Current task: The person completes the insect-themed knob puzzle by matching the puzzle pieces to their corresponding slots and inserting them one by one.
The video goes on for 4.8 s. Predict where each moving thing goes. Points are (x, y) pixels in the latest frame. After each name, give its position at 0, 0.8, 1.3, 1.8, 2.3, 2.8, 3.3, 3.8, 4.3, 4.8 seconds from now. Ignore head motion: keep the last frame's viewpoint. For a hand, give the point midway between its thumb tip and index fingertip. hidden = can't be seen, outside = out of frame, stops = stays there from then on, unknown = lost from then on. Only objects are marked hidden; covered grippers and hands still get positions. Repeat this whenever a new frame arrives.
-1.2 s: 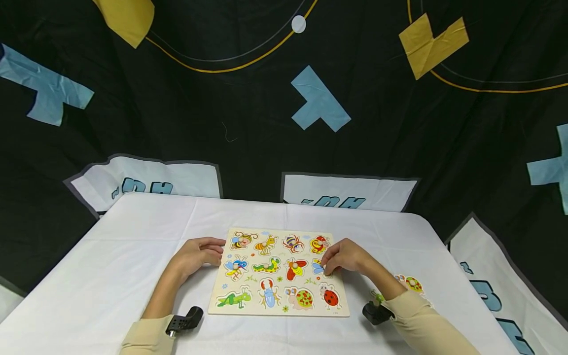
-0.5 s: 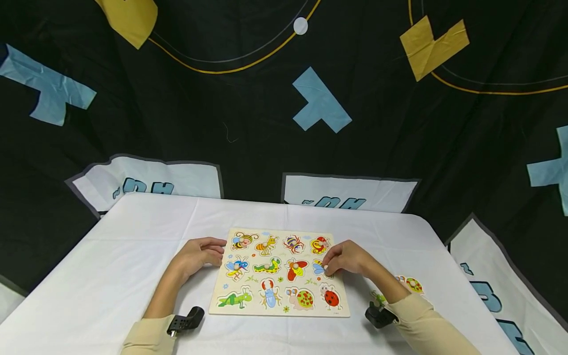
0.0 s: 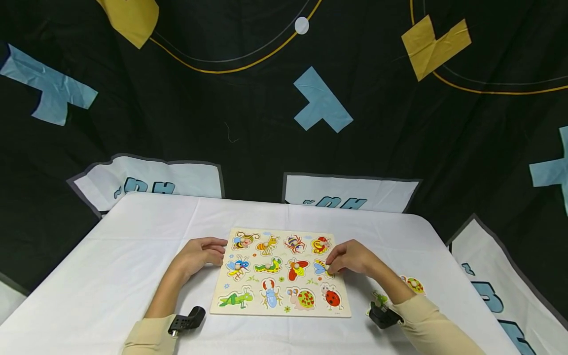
green grasshopper puzzle piece: (382, 300) (382, 300) (382, 300) (382, 300) (377, 307) (377, 306) (377, 306) (370, 299) (362, 292) (348, 286)
right hand: (322, 267) (340, 273) (352, 285) (364, 299) (369, 302) (369, 304) (369, 304) (362, 296) (355, 290) (343, 284)

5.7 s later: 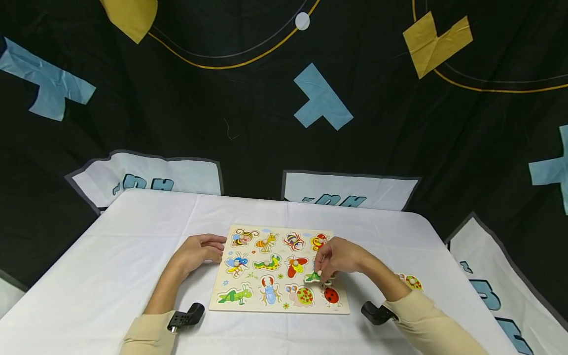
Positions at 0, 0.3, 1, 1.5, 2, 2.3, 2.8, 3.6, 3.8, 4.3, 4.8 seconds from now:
green grasshopper puzzle piece: (316, 277) (303, 277) (278, 281) (260, 286) (249, 290) (241, 292) (235, 294) stops
right hand: (311, 275) (300, 276) (276, 279) (259, 283) (247, 286) (241, 288) (233, 291) (230, 293) stops

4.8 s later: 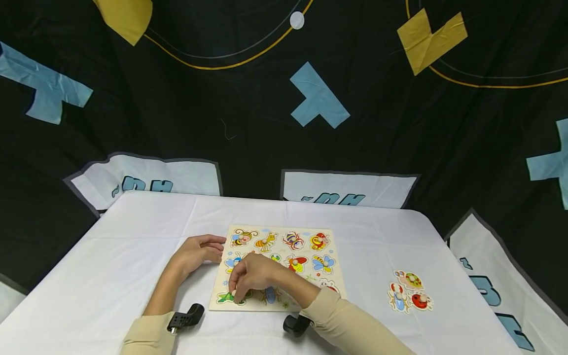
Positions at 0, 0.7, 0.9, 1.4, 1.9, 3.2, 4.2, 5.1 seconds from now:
right hand: (228, 294) (238, 287) (246, 280) (264, 272) (287, 267) (341, 265) (380, 284) (389, 296)

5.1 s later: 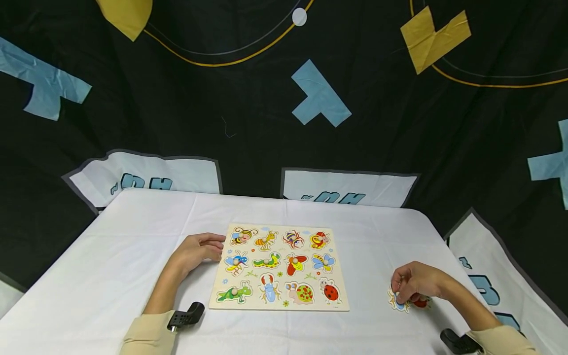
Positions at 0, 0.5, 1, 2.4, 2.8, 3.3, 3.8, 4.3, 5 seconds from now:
blue stag beetle puzzle piece: (399, 298) (399, 297) (396, 295) (367, 280) (351, 274) (330, 270) (306, 270) (283, 275) (269, 287)
right hand: (388, 295) (388, 294) (387, 292) (356, 277) (341, 271) (321, 267) (298, 267) (276, 271) (262, 283)

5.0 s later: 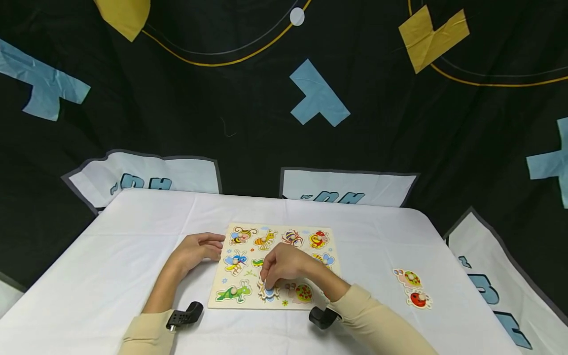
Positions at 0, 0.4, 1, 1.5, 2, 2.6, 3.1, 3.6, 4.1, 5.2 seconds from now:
right hand: (260, 282) (259, 285) (260, 286) (260, 287) (260, 288) (259, 288) (259, 287) (266, 275) (289, 265) (340, 247)

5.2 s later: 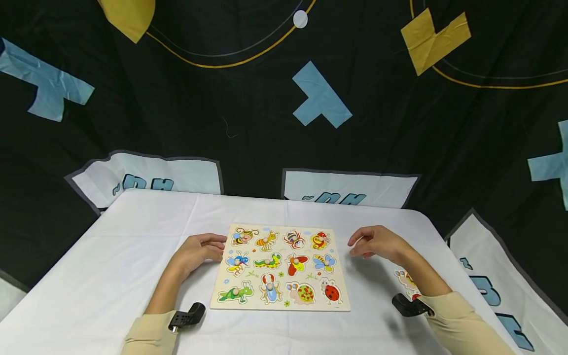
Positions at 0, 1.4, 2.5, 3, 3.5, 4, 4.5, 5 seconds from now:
snail puzzle piece: (407, 279) (407, 279) (410, 280) (410, 280) (408, 277) (398, 272) (382, 270) (370, 267)
right hand: (342, 247) (397, 267) (403, 277) (403, 277) (401, 274) (391, 270) (375, 268) (362, 267)

